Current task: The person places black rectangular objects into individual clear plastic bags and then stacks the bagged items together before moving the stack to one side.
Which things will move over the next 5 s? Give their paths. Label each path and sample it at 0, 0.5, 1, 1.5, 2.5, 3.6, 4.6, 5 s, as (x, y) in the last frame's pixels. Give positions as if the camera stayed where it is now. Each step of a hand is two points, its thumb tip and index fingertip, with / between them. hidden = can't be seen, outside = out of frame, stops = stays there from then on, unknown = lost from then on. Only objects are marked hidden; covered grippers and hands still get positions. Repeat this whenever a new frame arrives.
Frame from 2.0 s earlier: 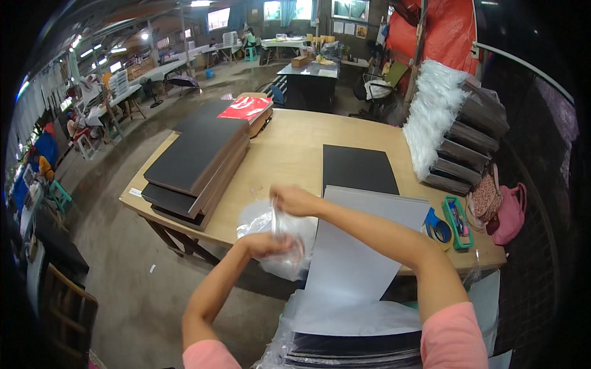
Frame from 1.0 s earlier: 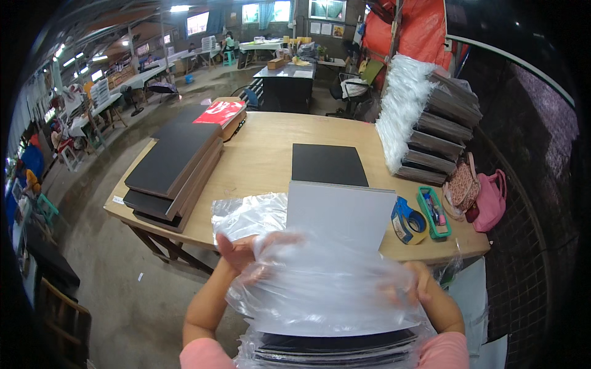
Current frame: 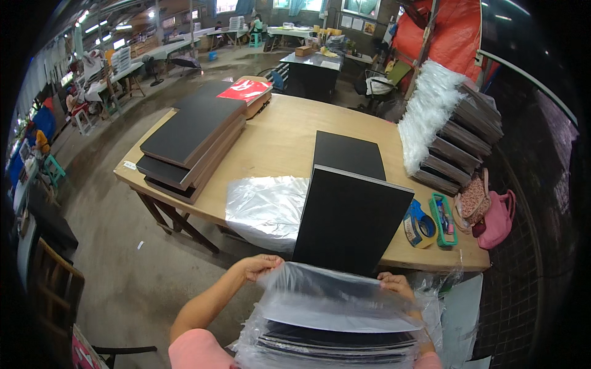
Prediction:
clear plastic bag: (332, 291) (336, 305) (336, 305) (336, 305) (336, 305) hidden hidden hidden
black and white board: (334, 293) (342, 307) (342, 307) (342, 307) (342, 307) hidden hidden hidden
clear plastic bag: (268, 210) (268, 210) (268, 209) (265, 206) (366, 240) (345, 290) (334, 298) (334, 298)
black and white board: (349, 221) (349, 221) (349, 221) (349, 221) (349, 221) (345, 292) (338, 300) (338, 300)
left hand: (281, 263)/(281, 264) (228, 212)/(227, 210) (248, 184)/(246, 186) (250, 176)/(252, 175) (312, 230)/(309, 225) (278, 269)/(281, 272) (257, 181)/(256, 172) (262, 186)/(251, 160)
right hand: (382, 287)/(381, 289) (373, 288)/(380, 287) (285, 194)/(282, 180) (264, 162)/(265, 159) (424, 247)/(422, 243) (374, 279)/(371, 274) (298, 190)/(297, 180) (271, 181)/(270, 170)

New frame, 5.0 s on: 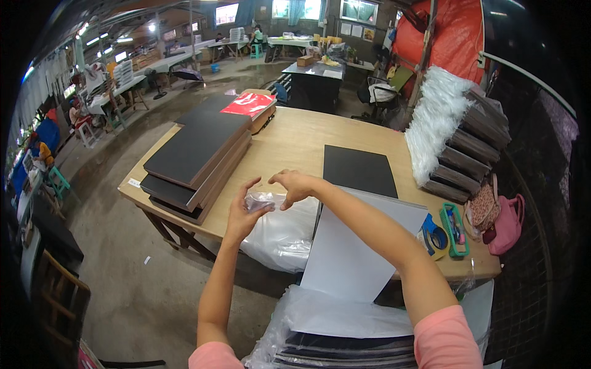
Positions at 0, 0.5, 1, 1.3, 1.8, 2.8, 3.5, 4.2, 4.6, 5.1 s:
clear plastic bag: (279, 231) (275, 224) (278, 227) (277, 227) (276, 226) (362, 291) (386, 259) (374, 271) (350, 321) (344, 324)
black and white board: (360, 247) (360, 247) (360, 247) (360, 247) (360, 247) (360, 247) (360, 247) (359, 279) (354, 322) (349, 326)
left hand: (270, 208)/(258, 181) (266, 202)/(255, 183) (266, 196)/(259, 179) (256, 200)/(249, 184) (252, 195)/(253, 189) (294, 248)/(315, 252) (316, 240)/(324, 228) (309, 247)/(313, 250) (290, 286)/(290, 290) (291, 290)/(291, 288)
right hand: (280, 201)/(278, 189) (280, 187)/(280, 184) (276, 181)/(276, 177) (275, 186)/(277, 181) (276, 184)/(274, 181) (427, 288)/(409, 292) (437, 268)/(436, 274) (425, 273)/(421, 275) (382, 307)/(382, 308) (398, 298)/(389, 301)

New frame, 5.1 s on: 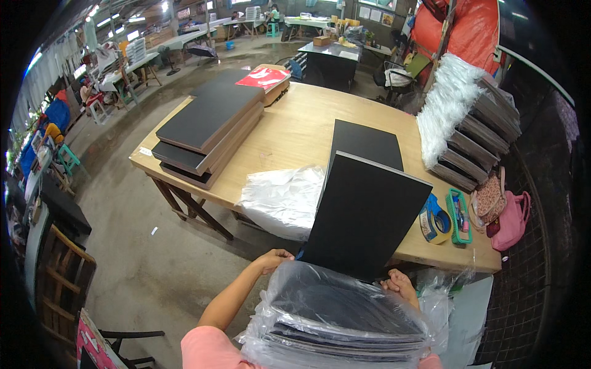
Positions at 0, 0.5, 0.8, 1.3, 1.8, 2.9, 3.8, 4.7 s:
clear plastic bag: (282, 201) (279, 202) (282, 198) (282, 199) (274, 191) (336, 247) (384, 202) (383, 230)
black and white board: (363, 217) (363, 217) (363, 217) (363, 217) (363, 217) (363, 217) (367, 225) (367, 245)
left hand: (293, 260)/(293, 259) (246, 207)/(232, 197) (250, 185)/(243, 186) (263, 175)/(256, 166) (267, 176)/(256, 152) (266, 232)/(305, 238) (327, 185)/(338, 166) (316, 217)/(336, 203)
right hand: (397, 277)/(388, 280) (379, 278)/(380, 277) (388, 273)/(392, 268) (273, 173)/(275, 168) (279, 167)/(275, 164) (427, 305)/(398, 306) (434, 211)/(434, 201) (432, 242)/(431, 226)

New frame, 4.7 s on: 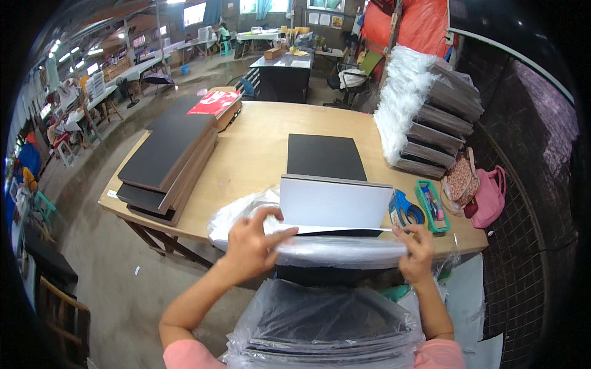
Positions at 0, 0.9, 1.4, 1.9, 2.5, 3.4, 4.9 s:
clear plastic bag: (340, 251) (340, 306) (323, 307) stops
black and white board: (332, 263) (344, 308) (327, 309) stops
clear plastic bag: (235, 214) (235, 214) (242, 227) (232, 214) (226, 216) (236, 218) (330, 223)
left hand: (276, 243)/(294, 226) (254, 273)/(251, 270) (218, 198)/(218, 193) (223, 181)/(214, 174) (222, 183)/(218, 169) (223, 192)/(215, 178) (280, 210)/(277, 190)
right hand: (405, 243)/(399, 229) (355, 289)/(357, 291) (328, 260)/(335, 253) (240, 173)/(241, 170) (232, 179)/(230, 175) (238, 177)/(238, 174) (388, 224)/(387, 217)

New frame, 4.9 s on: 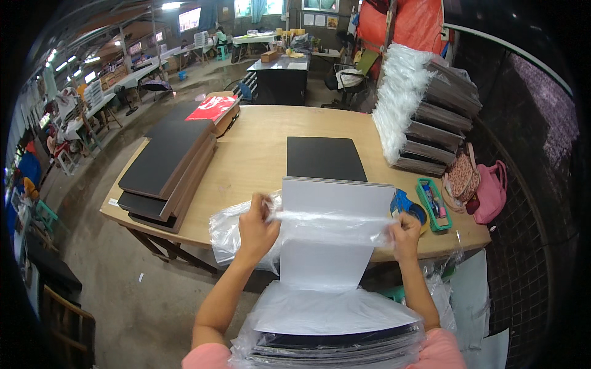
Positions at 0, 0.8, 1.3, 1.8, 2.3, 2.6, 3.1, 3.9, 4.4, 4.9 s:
clear plastic bag: (331, 226) (333, 272) (344, 304) (329, 306) (329, 306) (329, 306) (329, 306) (329, 306) (329, 306) hidden
black and white board: (331, 235) (328, 277) (346, 307) (319, 319) (319, 319) (319, 319) (319, 319) (319, 319) (319, 319) hidden
clear plastic bag: (231, 232) (231, 232) (231, 232) (243, 242) (235, 245) (236, 239) (238, 293) (332, 215) (338, 244) (292, 303)
black and white board: hidden (309, 238) (309, 238) (309, 238) (309, 238) (309, 238) (309, 238) (309, 238) (322, 262) (299, 304)
left hand: (281, 214)/(276, 194) (270, 269)/(272, 273) (234, 259)/(221, 253) (233, 208)/(225, 206) (222, 203)/(234, 219) (209, 195)/(222, 211) (201, 286)/(227, 296) (274, 208)/(281, 175) (284, 231)/(288, 239) (273, 280)/(275, 286)
right hand: (389, 225)/(388, 217) (376, 276)/(374, 278) (363, 289)/(370, 287) (243, 205)/(241, 194) (234, 210)/(237, 203) (236, 202)/(237, 196) (323, 302)/(318, 306) (396, 210)/(393, 203) (408, 231)/(400, 228) (368, 281)/(365, 277)

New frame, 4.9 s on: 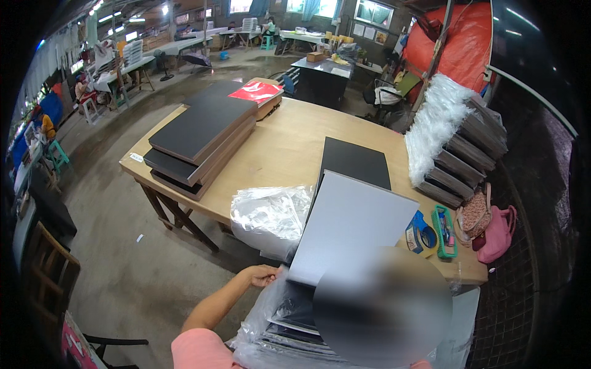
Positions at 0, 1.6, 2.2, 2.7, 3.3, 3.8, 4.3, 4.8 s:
clear plastic bag: (295, 293) (336, 300) (336, 300) (336, 300) (336, 300) hidden hidden hidden
black and white board: (303, 295) (340, 302) (340, 302) (340, 302) (340, 302) hidden hidden hidden
clear plastic bag: (270, 217) (273, 191) (357, 259) (373, 207) (358, 262) (335, 308) stops
black and white board: (351, 226) (351, 226) (351, 226) (351, 226) (349, 266) (337, 310) stops
clear plastic bag: hidden hidden (284, 204) (284, 204) (284, 204) (284, 204) (293, 209) (295, 196)
left hand: (280, 268)/(280, 274) (271, 190)/(277, 200) (280, 228)/(290, 251) (316, 197)/(325, 177) (293, 245)/(297, 246) (280, 270)/(280, 275) (263, 208)/(266, 200) (276, 161)/(274, 158)
right hand: (370, 289)/(368, 286) (278, 170)/(278, 166) (418, 265)/(405, 275) (414, 227)/(413, 222) (405, 273)/(399, 276) (367, 294)/(365, 297) (365, 295)/(373, 294) (289, 167)/(286, 157)

